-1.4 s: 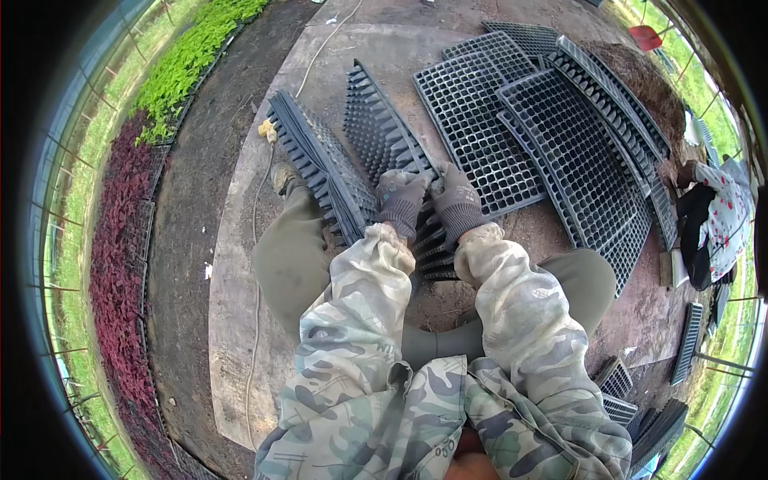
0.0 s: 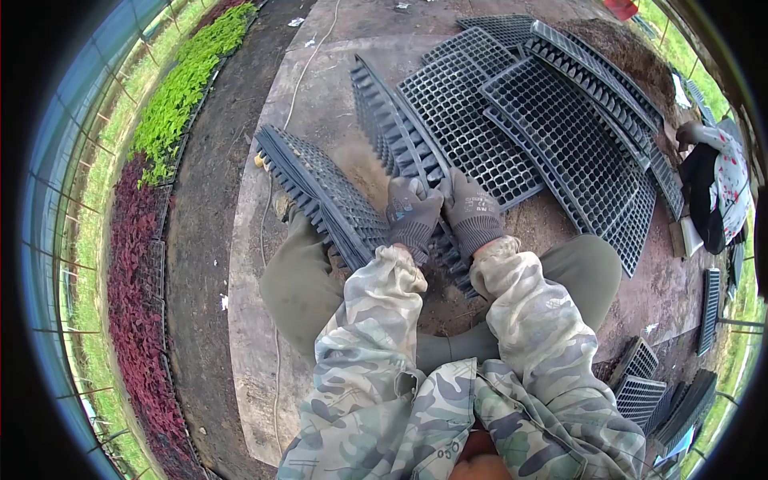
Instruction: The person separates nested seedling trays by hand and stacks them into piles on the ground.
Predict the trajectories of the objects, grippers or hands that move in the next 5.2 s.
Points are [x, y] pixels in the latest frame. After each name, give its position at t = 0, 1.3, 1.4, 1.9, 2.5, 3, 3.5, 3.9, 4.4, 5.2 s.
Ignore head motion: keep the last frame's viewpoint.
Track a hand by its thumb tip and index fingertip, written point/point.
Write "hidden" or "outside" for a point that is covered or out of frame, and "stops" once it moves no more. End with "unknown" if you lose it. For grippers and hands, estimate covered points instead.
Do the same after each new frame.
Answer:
black seedling tray: [420, 156] [425, 160] [431, 162] [486, 172] [431, 135] [389, 104] [417, 75] [442, 100] [392, 66] [386, 74]
black seedling tray: [406, 160] [412, 164] [415, 166] [441, 172] [411, 137] [351, 115] [392, 75] [410, 85] [365, 94] [374, 103]
left hand: [433, 194]/[424, 205] [437, 202]/[428, 197] [444, 204]/[435, 198] [455, 205]/[446, 197] [417, 132]/[404, 126] [353, 106]/[341, 101] [464, 166]/[412, 125] [392, 132]/[371, 103] [346, 101]/[342, 99] [348, 112]/[347, 115]
right hand: [444, 191]/[457, 180] [446, 185]/[462, 173] [453, 169]/[469, 161] [511, 131]/[514, 134] [448, 103]/[480, 76] [446, 116]/[449, 121] [440, 92]/[439, 99] [455, 81]/[448, 89] [403, 110]/[432, 77] [424, 89]/[421, 91]

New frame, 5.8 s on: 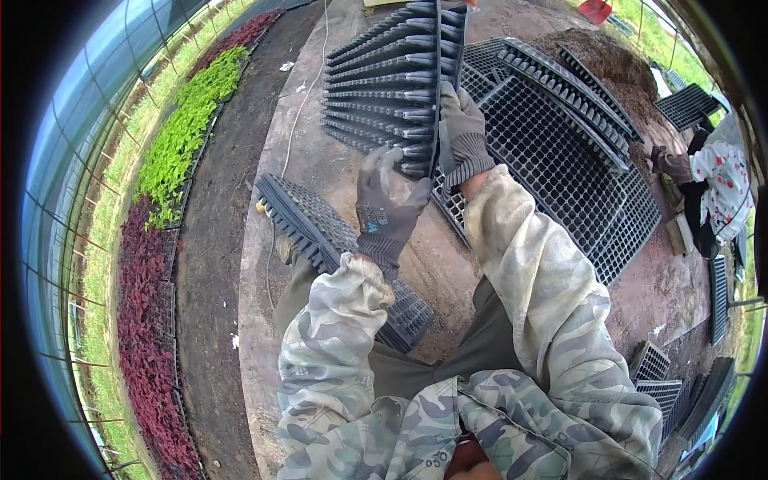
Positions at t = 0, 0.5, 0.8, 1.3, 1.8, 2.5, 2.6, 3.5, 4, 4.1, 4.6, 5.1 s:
black seedling tray: [446, 78] [428, 111] [402, 111] [430, 107] [398, 107] [305, 133] [302, 135] [404, 151] [398, 170] [397, 170] [410, 205] [417, 214]
black seedling tray: [390, 90] [396, 113] [364, 111] [397, 109] [372, 92] [286, 148] [283, 153] [386, 160] [386, 174] [385, 175] [397, 206] [409, 217]
left hand: [425, 183]/[395, 150] [420, 187]/[409, 182] [364, 177]/[362, 165] [400, 171]/[364, 132] [395, 168]/[369, 147] [304, 161]/[289, 156] [303, 163]/[290, 158] [419, 186]/[402, 176] [395, 189]/[372, 176] [394, 190]/[371, 175] [400, 192]/[399, 179] [412, 207]/[414, 218]
right hand: [445, 82]/[431, 83] [423, 113]/[423, 108] [415, 105]/[416, 96] [444, 93]/[433, 91] [453, 68]/[426, 61] [362, 183]/[365, 172] [363, 179]/[366, 173] [402, 135]/[409, 138] [395, 159]/[403, 154] [394, 160]/[402, 154] [399, 194]/[421, 176] [421, 223]/[420, 221]

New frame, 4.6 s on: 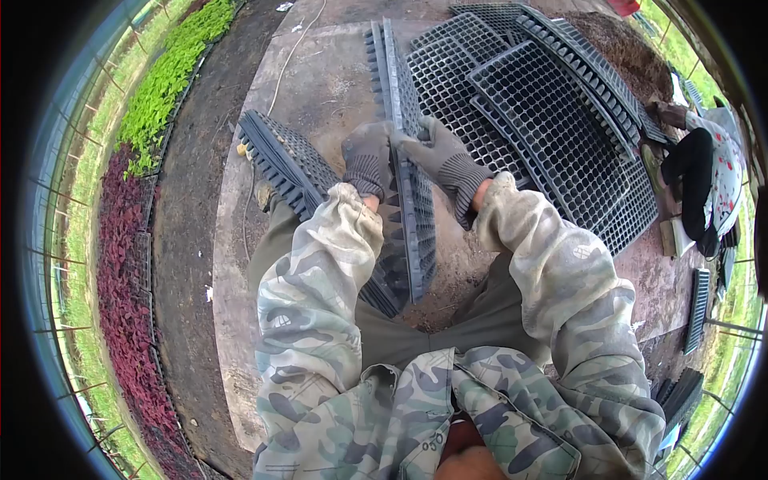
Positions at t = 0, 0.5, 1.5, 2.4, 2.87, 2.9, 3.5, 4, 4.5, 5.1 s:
black seedling tray: [407, 156] [415, 166] [412, 173] [426, 169] [423, 173] [428, 170] [445, 108] [451, 101] [459, 101] [547, 6]
black seedling tray: [392, 156] [404, 170] [405, 179] [419, 174] [389, 182] [395, 178] [386, 118] [372, 101] [372, 93] [346, 90]
left hand: [397, 140]/[397, 126] [408, 158]/[408, 171] [430, 208]/[398, 199] [440, 221]/[419, 203] [406, 225]/[396, 217] [400, 225]/[395, 222] [369, 170]/[360, 167] [349, 130]/[342, 109] [333, 113]/[319, 119] [312, 102]/[307, 78]
right hand: [396, 142]/[422, 125] [417, 177]/[415, 175] [418, 177]/[422, 173] [434, 182]/[437, 173] [441, 161]/[440, 154] [446, 158]/[444, 154] [488, 90]/[475, 85] [490, 71]/[476, 65] [498, 65]/[487, 60] [618, 57]/[625, 39]

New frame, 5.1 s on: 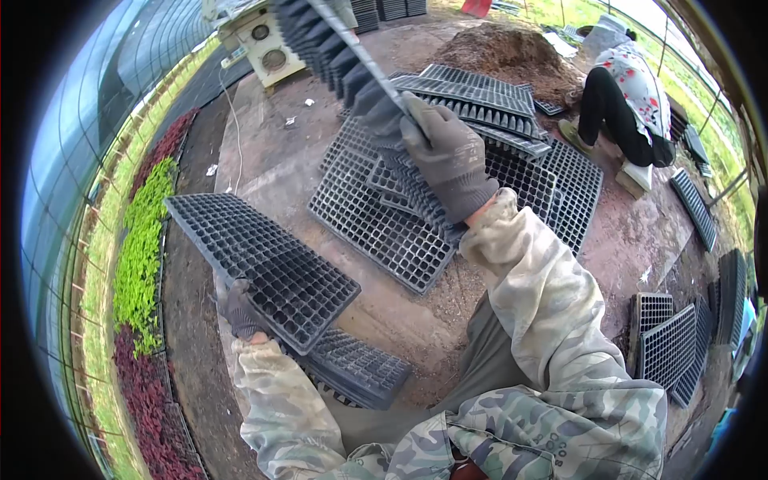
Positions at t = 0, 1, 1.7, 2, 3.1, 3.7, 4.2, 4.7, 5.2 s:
black seedling tray: [366, 102] [373, 150] [454, 73] [427, 83] stops
black seedling tray: [264, 264] [291, 258] [301, 247] [311, 252] [303, 345] [311, 314] [314, 323] stops
stack of black seedling trays: [342, 360] [342, 360] [342, 360] [342, 360] [342, 360] [286, 336] [291, 344] stops
black seedling tray: hidden hidden hidden hidden hidden [293, 328] [297, 337] [299, 348] [302, 342]
left hand: [245, 284]/[236, 265] [260, 285]/[252, 256] [267, 284]/[262, 249] [272, 280]/[270, 249] [249, 323]/[244, 332] [309, 312]/[291, 322] [312, 322]/[291, 325] [306, 332]/[287, 332] [313, 331]/[288, 335]
right hand: [411, 124]/[409, 99] [420, 179]/[419, 163] [528, 100]/[530, 71] [454, 148]/[467, 117] [383, 223]/[388, 231] [334, 317]/[337, 311] [329, 325]/[331, 319] [326, 325]/[332, 316] [329, 315]/[329, 302]

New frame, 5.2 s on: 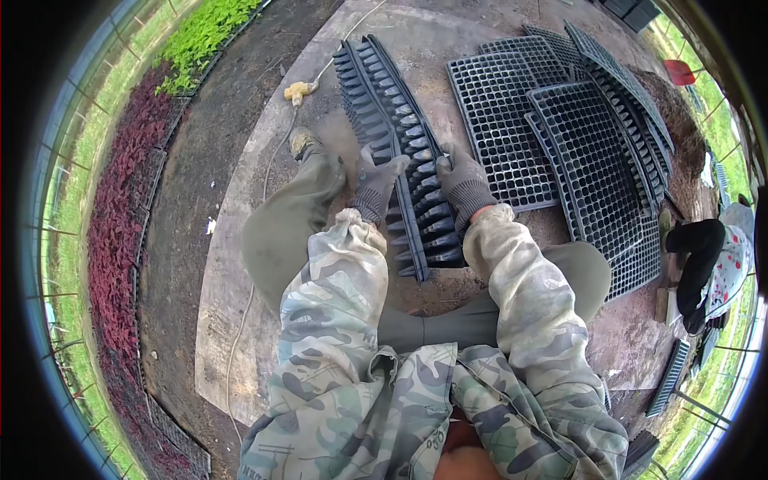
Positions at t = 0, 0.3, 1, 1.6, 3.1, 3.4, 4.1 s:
black seedling tray: [422, 156] [430, 155] [433, 153] [451, 139] [489, 125] [475, 130] [442, 142]
stack of black seedling trays: [402, 156] [410, 161] [409, 160] [373, 170] stops
black seedling tray: [378, 162] [367, 167] [368, 167] [363, 160] outside [700, 89] [671, 135]
left hand: [406, 160]/[366, 146] [386, 166]/[359, 155] [393, 169]/[368, 154] [380, 163]/[346, 150] outside [630, 55]/[633, 35] [446, 144]/[444, 149]
right hand: [441, 159]/[446, 148] [450, 155]/[454, 147] [455, 153]/[457, 151] [474, 149]/[477, 146] [503, 154]/[501, 157] [500, 149]/[500, 154] [456, 154]/[463, 162]

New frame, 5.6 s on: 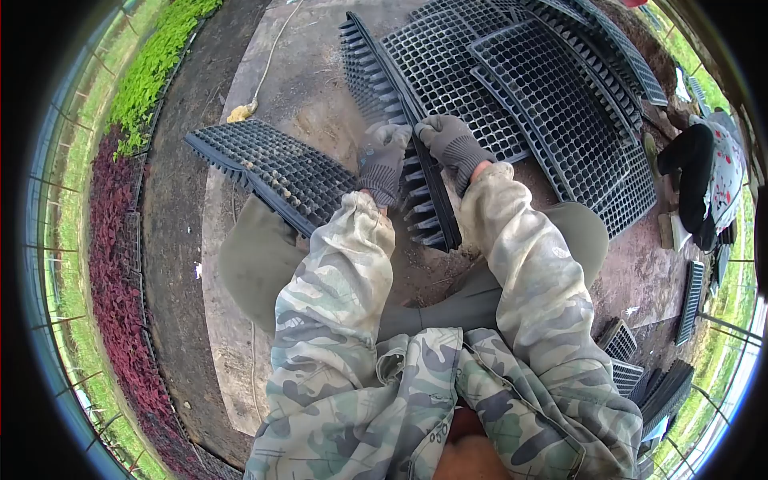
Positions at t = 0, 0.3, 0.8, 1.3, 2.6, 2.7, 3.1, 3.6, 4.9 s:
black seedling tray: [402, 126] [407, 133] [399, 134] [390, 136] [395, 90] [387, 123] [391, 90] [380, 112] [396, 123]
left hand: [408, 132]/[402, 137] [444, 214]/[411, 193] [415, 220]/[410, 207] [415, 224]/[394, 198] [422, 172]/[426, 182] [416, 178]/[419, 185] [410, 175]/[418, 175] [411, 176]/[392, 162] [423, 174]/[420, 185]
right hand: [416, 126]/[421, 134] [423, 128]/[427, 133] [415, 133]/[423, 135] [408, 171]/[430, 153] [432, 189]/[435, 170] [424, 193]/[432, 178] [427, 187]/[440, 163] [426, 179]/[437, 171] [433, 181]/[442, 172]

